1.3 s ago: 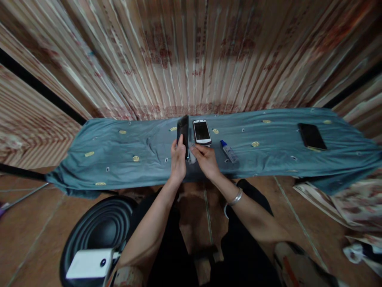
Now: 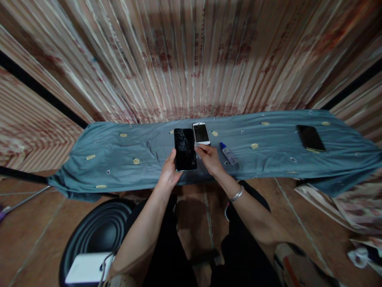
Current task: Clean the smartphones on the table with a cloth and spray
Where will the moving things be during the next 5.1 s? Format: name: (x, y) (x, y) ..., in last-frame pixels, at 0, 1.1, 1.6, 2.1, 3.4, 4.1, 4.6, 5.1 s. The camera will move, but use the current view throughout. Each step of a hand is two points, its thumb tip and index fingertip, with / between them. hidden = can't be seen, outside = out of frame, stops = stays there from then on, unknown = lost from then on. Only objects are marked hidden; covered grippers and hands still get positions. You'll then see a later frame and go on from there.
smartphone with blue-purple back: (185, 149) (194, 163) (183, 152) (177, 154) (195, 157) (197, 162) (183, 150) (174, 147)
small gray cleaning cloth: (196, 147) (198, 137) (177, 156) (175, 164) (205, 143) (198, 142) (177, 159) (171, 162)
left hand: (176, 149)/(184, 147) (182, 154)/(197, 153) (169, 152)/(184, 156) (159, 151)/(179, 150) (185, 156)/(197, 155) (190, 156)/(200, 152) (167, 151)/(183, 150) (155, 150)/(174, 146)
right hand: (194, 147)/(193, 152) (202, 146)/(194, 136) (181, 174)/(171, 165) (179, 173)/(169, 169) (207, 145)/(203, 138) (200, 150)/(194, 138) (183, 170)/(172, 158) (178, 172)/(166, 162)

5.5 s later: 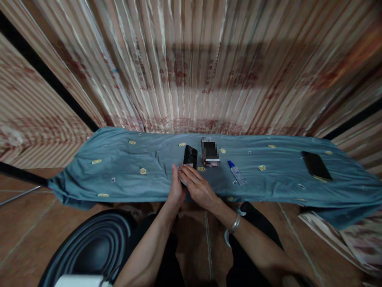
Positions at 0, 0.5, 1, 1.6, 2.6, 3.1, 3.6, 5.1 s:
smartphone with blue-purple back: (189, 162) hidden hidden (197, 159) (191, 156) (194, 158) (199, 157) (201, 166)
small gray cleaning cloth: (186, 167) (190, 152) (200, 152) (204, 152) (197, 169) (189, 170) (193, 165) (207, 152)
right hand: (186, 182)/(177, 172) (194, 160)/(187, 147) (204, 156)/(199, 145) (206, 158)/(203, 147) (199, 175)/(195, 166) (194, 179)/(186, 170) (196, 175)/(190, 162) (210, 161)/(208, 147)

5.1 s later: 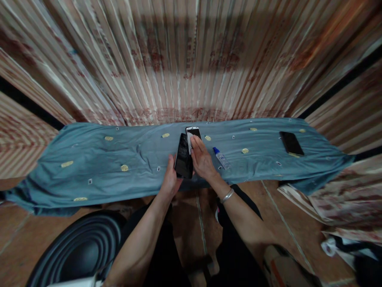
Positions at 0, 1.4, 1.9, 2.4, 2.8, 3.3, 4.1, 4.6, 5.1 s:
smartphone with blue-purple back: (184, 157) hidden (188, 161) (189, 161) (189, 159) (185, 154) (171, 151) stops
small gray cleaning cloth: (190, 142) (174, 157) (188, 148) (195, 147) (199, 145) (193, 150) (181, 171) (177, 169) (175, 173)
right hand: (193, 151)/(190, 136) (180, 165)/(170, 155) (190, 151)/(184, 142) (199, 148)/(193, 137) (203, 145)/(197, 141) (194, 150)/(195, 156) (182, 171)/(181, 175) (182, 169)/(178, 162) (179, 171)/(174, 164)

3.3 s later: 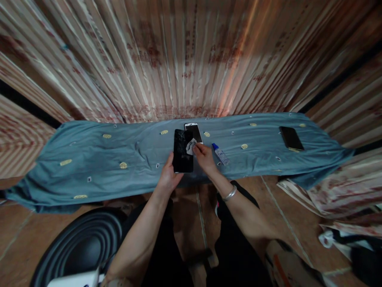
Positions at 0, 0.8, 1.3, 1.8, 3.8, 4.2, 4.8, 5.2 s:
smartphone with blue-purple back: (183, 151) (169, 148) (169, 148) (171, 148) (187, 155) (188, 156) (184, 155) (187, 162)
small gray cleaning cloth: (191, 147) (179, 167) (176, 166) (174, 169) (200, 147) (201, 149) (187, 151) (189, 145)
left hand: (173, 151)/(180, 147) (158, 149)/(173, 145) (161, 151)/(175, 147) (167, 150)/(171, 143) (179, 156)/(181, 149) (193, 162)/(184, 150) (180, 153)/(184, 156) (181, 154)/(190, 155)
right hand: (193, 146)/(193, 153) (180, 168)/(180, 171) (180, 166)/(176, 159) (178, 167)/(172, 161) (198, 146)/(199, 149) (198, 147)/(200, 150) (187, 156)/(180, 147) (193, 152)/(185, 139)

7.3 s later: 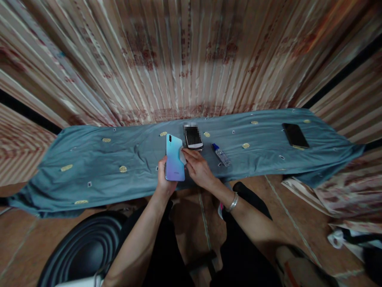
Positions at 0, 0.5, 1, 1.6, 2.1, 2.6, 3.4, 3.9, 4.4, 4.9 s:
smartphone with blue-purple back: (175, 158) (171, 157) (172, 156) (175, 156) (181, 158) (189, 163) (190, 164) (186, 163) (189, 164) (191, 164)
small gray cleaning cloth: (183, 156) (180, 165) (178, 177) (174, 175) (181, 162) (191, 149) (195, 148) (190, 152) (191, 151) (196, 148)
left hand: (167, 154)/(174, 156) (162, 153)/(172, 154) (162, 153)/(176, 155) (169, 156)/(177, 159) (175, 157)/(182, 154) (187, 160)/(192, 162) (186, 160)/(192, 165) (181, 160)/(189, 158) unknown
right hand: (187, 163)/(178, 151) (186, 170)/(174, 160) (184, 181)/(171, 172) (182, 180)/(169, 170) (187, 167)/(176, 154) (197, 156)/(188, 142) (199, 154)/(191, 141) (196, 159)/(185, 147) (196, 157)/(186, 146) (201, 152)/(191, 142)

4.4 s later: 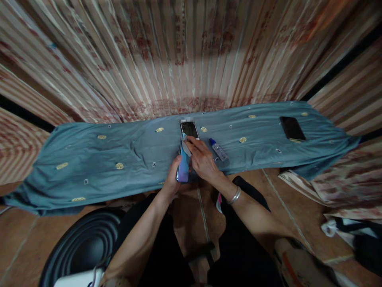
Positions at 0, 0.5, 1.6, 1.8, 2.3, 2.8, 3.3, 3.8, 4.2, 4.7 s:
smartphone with blue-purple back: (185, 159) (187, 160) (184, 159) (183, 159) (187, 161) (186, 160) (184, 160) (178, 156) (173, 154) (163, 153)
small gray cleaning cloth: (186, 147) (191, 143) (187, 148) (186, 150) (189, 141) (183, 150) (190, 143) (186, 147) (180, 152) (173, 167)
right hand: (191, 152)/(181, 142) (197, 147)/(187, 137) (193, 152)/(183, 143) (191, 155)/(180, 145) (194, 149)/(184, 136) (187, 155)/(177, 146) (193, 147)/(187, 135) (190, 150)/(184, 140) (186, 158)/(175, 148) (178, 171)/(169, 165)

